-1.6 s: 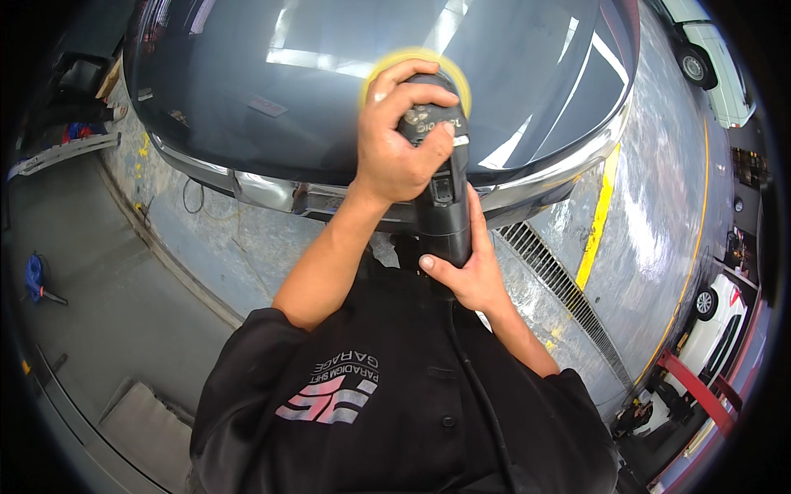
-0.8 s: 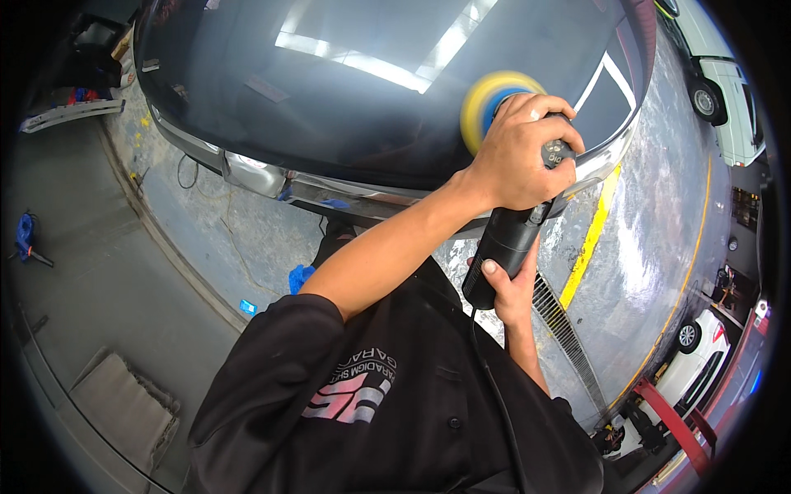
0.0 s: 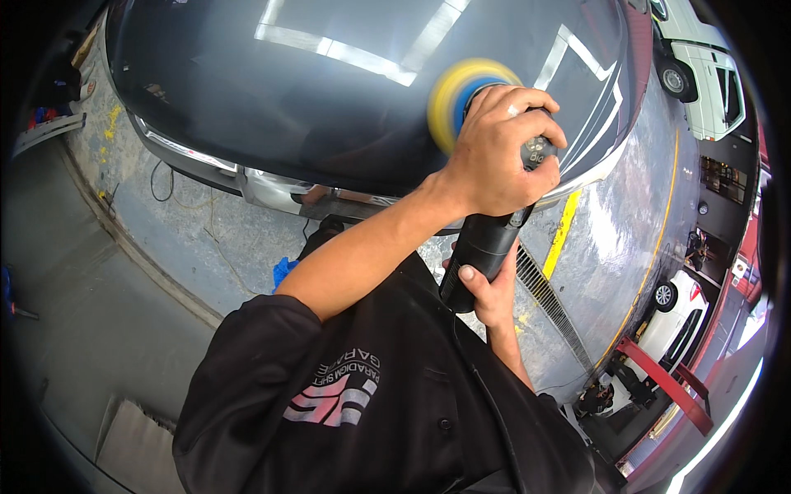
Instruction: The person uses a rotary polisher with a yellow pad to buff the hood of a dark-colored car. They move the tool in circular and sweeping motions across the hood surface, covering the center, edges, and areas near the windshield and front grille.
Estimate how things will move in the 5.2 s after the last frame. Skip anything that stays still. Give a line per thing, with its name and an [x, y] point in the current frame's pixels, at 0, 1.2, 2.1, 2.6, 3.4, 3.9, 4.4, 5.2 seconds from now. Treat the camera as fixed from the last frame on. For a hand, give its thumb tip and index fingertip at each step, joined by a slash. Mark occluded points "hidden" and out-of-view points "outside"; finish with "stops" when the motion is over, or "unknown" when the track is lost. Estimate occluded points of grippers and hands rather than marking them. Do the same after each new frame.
black rotary polisher with yellow pad: [501, 204] [418, 146] [553, 215] [537, 180] [423, 125] [350, 80] [420, 118] [389, 88]
left hand: [546, 160]/[552, 149] [415, 120]/[416, 85] [590, 193]/[600, 182] [577, 139]/[585, 124] [433, 68]/[437, 41] [306, 7]/outside [410, 50]/[413, 21] [343, 10]/outside
right hand: [460, 266]/[492, 214] [404, 266]/[446, 175] [513, 267]/[524, 237] [497, 241]/[515, 192] [400, 239]/[444, 147] [363, 227]/[395, 106] [407, 256]/[428, 155] [394, 230]/[422, 123]

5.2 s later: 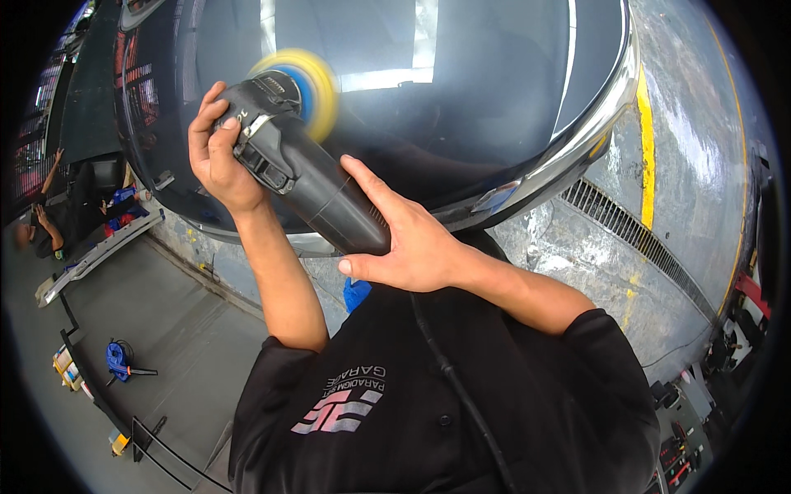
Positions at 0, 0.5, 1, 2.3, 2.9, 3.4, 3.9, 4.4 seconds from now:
black rotary polisher with yellow pad: [294, 154] [379, 121] [525, 99] [331, 105] [254, 125] [270, 111] [284, 106] [408, 71]
left hand: [230, 122]/[226, 97] [331, 62]/[329, 39] [525, 33]/[522, 14] [284, 33]/[282, 18] [199, 81]/[198, 66] [216, 59]/[215, 46] [228, 51]/[227, 37] outside
right hand: [346, 267]/[353, 157] [407, 249]/[431, 137] [507, 220]/[531, 133] [358, 220]/[382, 108] [289, 216]/[304, 116] [305, 210]/[323, 109] [321, 206]/[338, 104] [431, 164]/[444, 90]

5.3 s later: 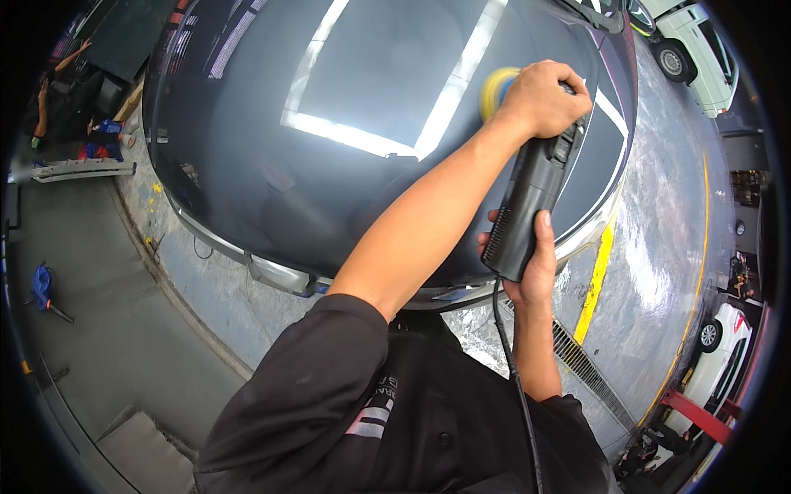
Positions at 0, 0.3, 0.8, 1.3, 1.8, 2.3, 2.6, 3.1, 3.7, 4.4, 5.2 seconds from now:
black rotary polisher with yellow pad: [539, 167] [474, 138] [359, 92] [423, 83] [560, 138] [578, 121] [510, 70] [366, 21] [446, 12] [568, 77] [355, 81]
left hand: [585, 104]/[579, 99] [508, 56]/[507, 53] [350, 6]/[357, 3] outside [594, 79]/[588, 76] [607, 65]/[600, 62] outside outside outside [584, 20]/[585, 22] [362, 4]/outside
right hand: [546, 211]/[513, 201] [478, 184]/[460, 175] [371, 136]/[365, 120] [418, 159]/[456, 98] [544, 206]/[569, 170] [574, 171]/[585, 146] [514, 116]/[530, 90] [370, 46]/[402, 24] [457, 34]/[477, 28] [582, 108]/[583, 102] [329, 141]/[383, 103]

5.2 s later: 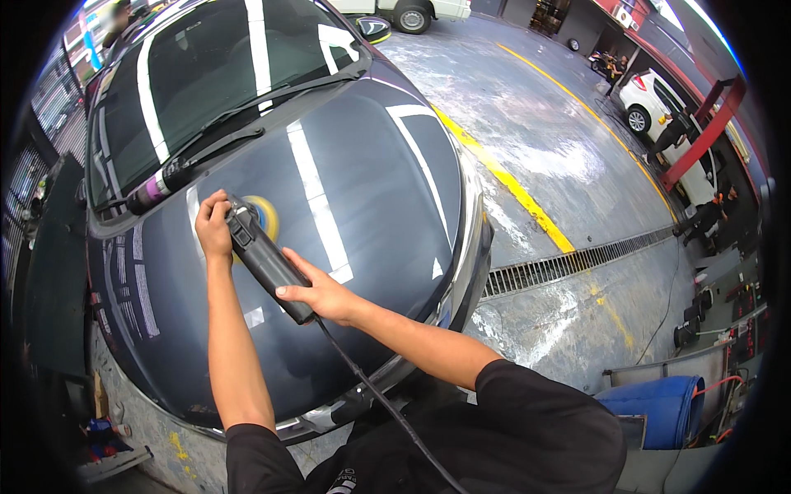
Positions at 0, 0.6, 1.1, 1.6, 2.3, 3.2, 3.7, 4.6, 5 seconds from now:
black rotary polisher with yellow pad: [260, 251] [331, 293] [402, 331] [316, 379] [385, 360] [384, 366] [337, 395] [351, 381] [388, 350]
left hand: [223, 201]/[225, 193] [293, 248]/[291, 241] [390, 285]/[384, 276] [291, 356]/[278, 337] [393, 364]/[371, 352] [395, 388]/[384, 384] [329, 418]/[321, 414] [331, 370]/[324, 365] [358, 326]/[356, 312]
right hand: [277, 290]/[285, 250] [357, 344]/[356, 298] [415, 386]/[417, 352] [357, 436]/[356, 382] [434, 402]/[428, 366] [444, 385]/[431, 353] [404, 413]/[389, 378] [403, 425]/[400, 382] [413, 397]/[419, 367]

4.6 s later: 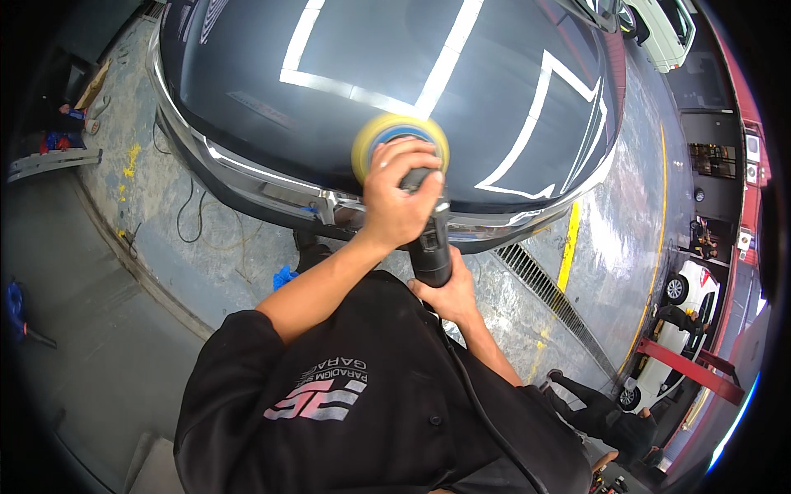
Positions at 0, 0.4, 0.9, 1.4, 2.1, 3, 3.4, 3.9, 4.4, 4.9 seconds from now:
black rotary polisher with yellow pad: [420, 201] [480, 207] [359, 145] [401, 100] [423, 91] [477, 56] [441, 30] outside outside outside
left hand: [435, 174]/[434, 164] [495, 165]/[504, 153] [350, 109]/[353, 93] [403, 47]/[411, 39] [438, 28]/[445, 26] outside outside outside outside outside
right hand: [411, 282]/[437, 243] [447, 266]/[467, 245] [349, 237]/[391, 194] [371, 184]/[417, 149] [388, 149]/[432, 127] [460, 86]/[489, 77] [428, 58]/[463, 47] outside outside outside

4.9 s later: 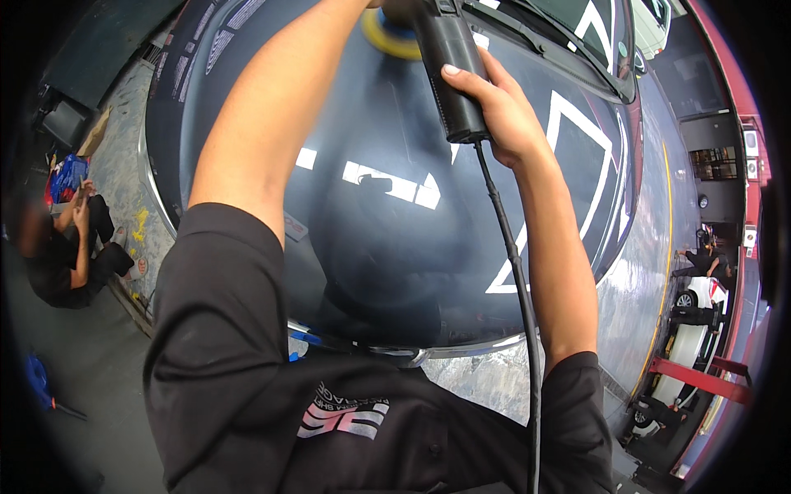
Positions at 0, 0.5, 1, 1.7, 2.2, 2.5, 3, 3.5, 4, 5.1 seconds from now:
black rotary polisher with yellow pad: [442, 44] [445, 73] [441, 105] [439, 172] [420, 204] [412, 223] [393, 260] [385, 282] [385, 305] [390, 347]
left hand: outside outside [446, 12]/[443, 17] [437, 53]/[435, 54] [413, 87]/[412, 81] [401, 111]/[404, 102] [379, 158]/[385, 144] [367, 196]/[374, 182] [363, 240]/[370, 221] [386, 334]/[387, 310]
right hand: [443, 75]/[462, 54] [446, 107]/[470, 79] [444, 158]/[471, 118] [435, 245]/[472, 177] [415, 283]/[456, 207] [406, 307]/[448, 229] [388, 336]/[427, 263] [383, 361]/[422, 288] [383, 378]/[417, 310] [400, 408]/[428, 350]

